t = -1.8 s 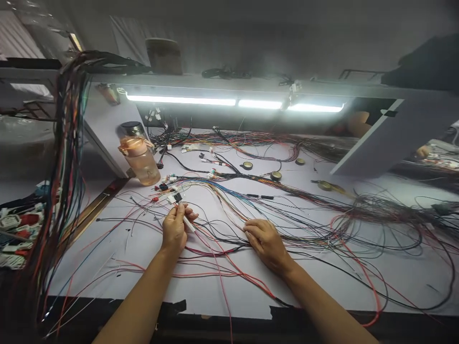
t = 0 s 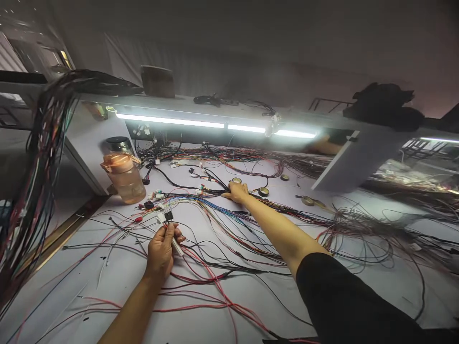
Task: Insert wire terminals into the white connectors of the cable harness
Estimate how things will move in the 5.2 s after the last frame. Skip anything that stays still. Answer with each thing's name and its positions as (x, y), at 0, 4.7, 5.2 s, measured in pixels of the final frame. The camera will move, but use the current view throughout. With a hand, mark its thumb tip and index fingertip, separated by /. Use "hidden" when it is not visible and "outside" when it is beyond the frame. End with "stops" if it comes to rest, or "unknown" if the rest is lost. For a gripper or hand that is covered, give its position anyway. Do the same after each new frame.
red and black wire bundle with connectors: (169, 224) hidden (207, 210)
right hand: (223, 193)/(230, 188) (231, 227)/(233, 211) (214, 224)/(214, 222)

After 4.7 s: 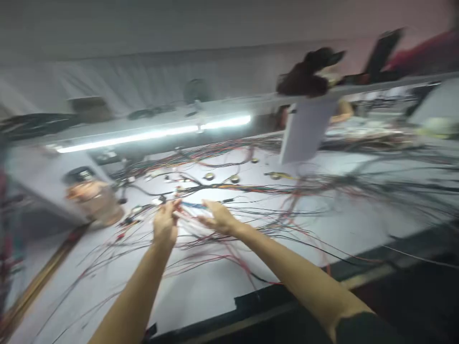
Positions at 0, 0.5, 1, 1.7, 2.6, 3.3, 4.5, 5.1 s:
red and black wire bundle with connectors: hidden (167, 215) (160, 223) (156, 235) (157, 232) (156, 232) (156, 232) (160, 232)
right hand: (193, 223)/(195, 208) (177, 225)/(180, 223) (179, 231)/(178, 223) (198, 192)/(196, 189) (191, 181)/(191, 182) (189, 184)/(189, 180) (188, 183)/(189, 183) (192, 180)/(191, 178)

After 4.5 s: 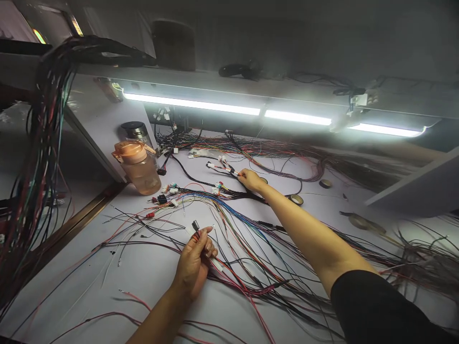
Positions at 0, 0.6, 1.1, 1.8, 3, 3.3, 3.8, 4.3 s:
red and black wire bundle with connectors: (199, 235) (203, 234) (207, 236) (212, 249) (210, 249) (210, 243) (213, 240) (219, 245)
left hand: (209, 229)/(212, 228) (195, 228)/(208, 221) (205, 231)/(214, 221) (218, 249)/(223, 247) (213, 248)/(220, 240) (214, 245)/(219, 239) (216, 245)/(221, 239) (221, 251)/(224, 241)
right hand: (240, 178)/(240, 178) (244, 175)/(244, 172) (213, 247)/(213, 239) (223, 223)/(222, 226) (218, 273)/(218, 283) (220, 269)/(224, 265) (222, 270)/(225, 270) (220, 247)/(218, 241)

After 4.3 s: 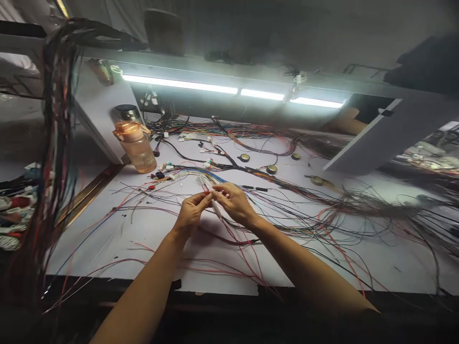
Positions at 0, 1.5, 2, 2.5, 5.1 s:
roll of black tape: (245, 158) (243, 157) (225, 189) (221, 199) (230, 195)
right hand: (212, 194)/(210, 193) (241, 158)/(240, 158) (232, 191)/(229, 190) (227, 201)/(228, 202) (227, 206)/(228, 199)

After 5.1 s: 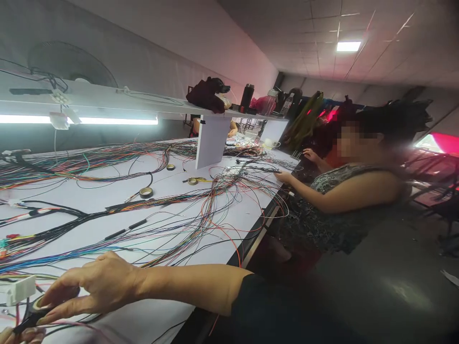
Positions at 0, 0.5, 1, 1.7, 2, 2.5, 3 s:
red and black wire bundle with connectors: hidden hidden hidden outside outside outside (36, 327)
roll of black tape: (37, 310) (23, 321) (12, 330) outside outside outside (23, 335)
right hand: (44, 329)/(44, 313) (61, 331)/(52, 315) (26, 318)/(54, 306) outside outside outside/(74, 336) (48, 326)/(66, 326)

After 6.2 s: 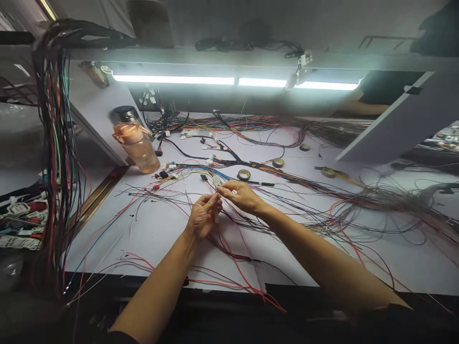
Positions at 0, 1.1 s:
red and black wire bundle with connectors: (217, 192) (226, 193)
left hand: (219, 196)/(215, 198) (228, 202)/(231, 201)

